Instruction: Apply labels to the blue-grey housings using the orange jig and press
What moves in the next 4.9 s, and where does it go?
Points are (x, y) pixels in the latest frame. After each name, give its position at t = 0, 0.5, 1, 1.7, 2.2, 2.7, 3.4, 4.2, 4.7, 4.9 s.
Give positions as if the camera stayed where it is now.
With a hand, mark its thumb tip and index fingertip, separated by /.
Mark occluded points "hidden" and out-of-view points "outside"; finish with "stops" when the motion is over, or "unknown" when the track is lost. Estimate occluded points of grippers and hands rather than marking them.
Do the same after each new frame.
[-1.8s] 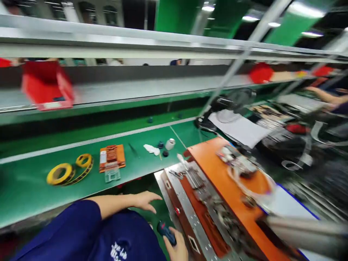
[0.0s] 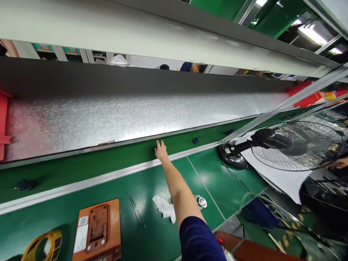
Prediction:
blue-grey housing: (159, 146) (119, 198) (95, 242) (98, 225) (98, 223) (100, 220) stops
black tweezers: (136, 211) (136, 211) (136, 211) (136, 211) (136, 211) (133, 207) (125, 208) (56, 237) (106, 212) (113, 209)
yellow label roll with loose strip: (41, 250) (41, 250) (41, 250) (41, 250) (41, 250) (41, 250) outside outside outside outside
clear hinged jig cover: outside outside outside outside outside (97, 242) stops
right hand: (155, 149)/(157, 143) (118, 192)/(120, 186) outside/(92, 225) (94, 245)/(95, 215) (97, 241)/(95, 222) (128, 215)/(133, 203) (115, 225)/(118, 218) (37, 259)/(46, 250) (94, 225)/(98, 221) (102, 220)/(105, 217)

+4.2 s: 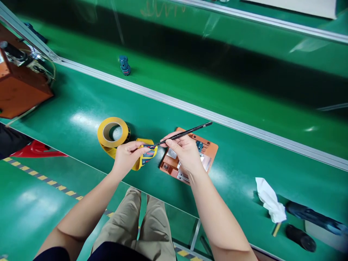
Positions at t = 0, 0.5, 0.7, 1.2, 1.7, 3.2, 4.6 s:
black tweezers: (182, 134) (246, 153) (249, 155) (246, 155) (247, 155) (293, 171) (242, 166)
clear hinged jig cover: (195, 167) (195, 167) (195, 167) (195, 167) (195, 167) (195, 167) (179, 192)
left hand: (148, 148)/(148, 146) (170, 144)/(162, 131) (172, 147)/(165, 130) (189, 185)/(198, 172) (188, 184)/(198, 172) (199, 178)/(208, 156) (175, 186)/(186, 175)
right hand: (166, 140)/(166, 138) (223, 155)/(221, 153) (229, 157)/(224, 155) (226, 157)/(222, 155) (227, 157)/(222, 155) (263, 162)/(259, 158) (200, 161)/(201, 151)

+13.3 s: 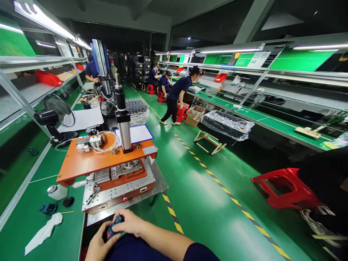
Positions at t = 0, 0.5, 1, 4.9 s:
blue-grey housing: (113, 228) (114, 226) (115, 221) hidden
left hand: (118, 233)/(115, 224) (118, 232)/(114, 223) (118, 225)/(116, 216) unknown
right hand: (114, 232)/(114, 222) (115, 231)/(114, 222) (120, 212)/(119, 206) outside

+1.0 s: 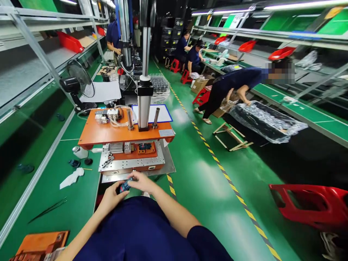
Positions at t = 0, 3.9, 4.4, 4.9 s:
blue-grey housing: (125, 186) outside stops
blue-grey housing: (26, 168) (26, 168) (23, 186) outside
left hand: (127, 191)/(126, 182) outside outside outside
right hand: (130, 181)/(129, 176) (44, 242)/(43, 243) (4, 198)/(5, 194) outside

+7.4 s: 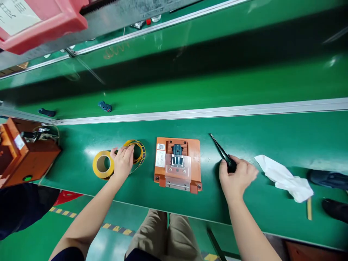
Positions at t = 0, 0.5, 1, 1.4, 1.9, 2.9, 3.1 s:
black tweezers: (222, 152) (225, 152) (238, 152) (179, 149) (149, 143) (203, 146) (203, 146)
yellow label roll with loose strip: (104, 164) (108, 163) (102, 168) (97, 170) (95, 172) (111, 170) (111, 170)
left hand: (133, 151)/(135, 146) (136, 148)/(138, 141) (135, 145)/(133, 137) (134, 158)/(133, 160) (135, 161)/(134, 162) (177, 191)/(182, 181) (175, 188)/(180, 179)
right hand: (223, 160)/(231, 156) (226, 160)/(230, 158) (234, 163)/(240, 157) (163, 154)/(165, 149) (139, 153)/(144, 147) (188, 154)/(191, 151) (188, 154)/(190, 151)

